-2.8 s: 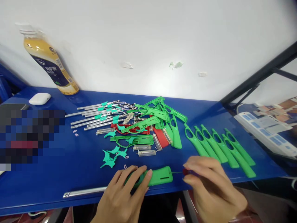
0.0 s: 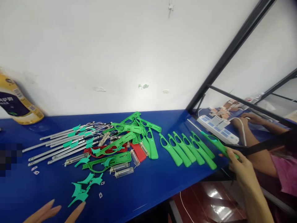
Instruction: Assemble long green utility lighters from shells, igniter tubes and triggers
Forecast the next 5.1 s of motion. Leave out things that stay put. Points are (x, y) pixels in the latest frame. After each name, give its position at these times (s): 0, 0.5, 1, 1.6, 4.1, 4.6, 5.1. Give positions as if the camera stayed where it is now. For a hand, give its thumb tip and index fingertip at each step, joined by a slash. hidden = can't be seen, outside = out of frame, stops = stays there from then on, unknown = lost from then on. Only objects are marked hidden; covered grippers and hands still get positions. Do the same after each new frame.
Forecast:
assembled green utility lighter: (216, 143) (208, 141) (198, 139) stops
green lighter shell half: (128, 128) (128, 128) (128, 128) (128, 128) (134, 194) stops

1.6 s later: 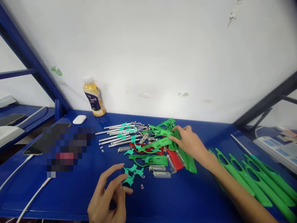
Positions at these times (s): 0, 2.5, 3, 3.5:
green lighter shell half: (165, 132) (172, 197) stops
left hand: (118, 182)/(128, 178) (142, 202)/(151, 197) unknown
right hand: (171, 136)/(175, 131) (193, 165)/(194, 159) (209, 182)/(206, 175) (189, 212)/(184, 191)

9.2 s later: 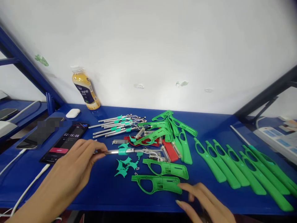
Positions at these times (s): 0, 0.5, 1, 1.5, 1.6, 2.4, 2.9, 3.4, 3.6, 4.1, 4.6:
green lighter shell half: (158, 184) (158, 184) (158, 184) (158, 184) (158, 184) (162, 193) stops
metal igniter tube with teal collar: (120, 151) (135, 204) (131, 205) (122, 198) (122, 200) (118, 199) (117, 199) (118, 198) (118, 198) (118, 199) (118, 194)
left hand: (106, 153)/(106, 152) (114, 206)/(121, 203) (136, 209)/(141, 201) (119, 206)/(131, 185) (118, 210)/(129, 188) (120, 204)/(134, 191) (111, 203)/(135, 189) (106, 205)/(136, 189) (110, 203)/(138, 188) (109, 206)/(135, 187) (116, 199)/(136, 186)

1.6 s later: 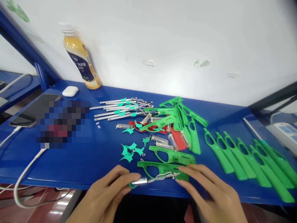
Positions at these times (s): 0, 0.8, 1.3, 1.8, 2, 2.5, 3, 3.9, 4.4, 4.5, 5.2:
green lighter shell half: (164, 170) (168, 179) (169, 180) (169, 180) (169, 180) (170, 181) (169, 180) (172, 179) stops
metal igniter tube with teal collar: (128, 183) (122, 182) (122, 182) (122, 181) (122, 181) (122, 181) (122, 177) (124, 176) stops
left hand: (123, 192)/(134, 173) (125, 187)/(139, 175) (115, 184)/(141, 175) (111, 186)/(141, 173) (115, 185)/(143, 173) (114, 188)/(140, 172) (121, 181)/(142, 171) (146, 175)/(160, 170) (146, 174)/(160, 169) (147, 174)/(160, 171) (148, 175)/(160, 172)
right hand: (184, 181)/(179, 170) (185, 197)/(176, 185) (185, 195)/(174, 189) (185, 191)/(174, 185) (185, 191)/(175, 186) (184, 190)/(175, 186) (186, 189)/(177, 186) (189, 186)/(177, 185) (183, 184)/(174, 181) stops

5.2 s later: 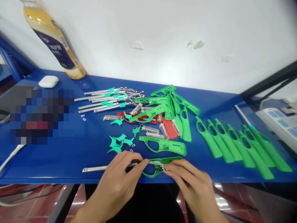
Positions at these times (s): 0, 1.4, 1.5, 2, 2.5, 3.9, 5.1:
metal igniter tube with teal collar: (111, 167) (112, 166) (111, 166) (111, 167) (123, 167) (111, 166) (113, 162)
teal plastic trigger: hidden hidden hidden hidden (117, 146) (152, 168) (154, 169)
left hand: (136, 165)/(149, 161) (138, 165)/(147, 161) (138, 165)/(148, 158) (137, 165)/(149, 158) (125, 143)/(126, 140) (130, 170)/(148, 164) (134, 168)/(149, 164)
right hand: (171, 171)/(164, 169) (176, 170)/(164, 167) (177, 169)/(164, 167) (181, 175)/(163, 165) (172, 171)/(163, 169) (168, 170)/(162, 170) (169, 169)/(165, 173)

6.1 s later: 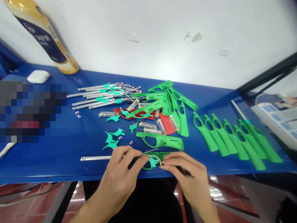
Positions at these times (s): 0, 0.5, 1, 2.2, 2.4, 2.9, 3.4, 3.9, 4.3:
left hand: (134, 162)/(148, 159) (131, 160)/(148, 155) (133, 159)/(147, 156) (144, 163)/(149, 156) (143, 163)/(149, 156) (143, 164)/(148, 157) (144, 163)/(149, 156) (145, 163)/(149, 156) (147, 163)/(150, 156)

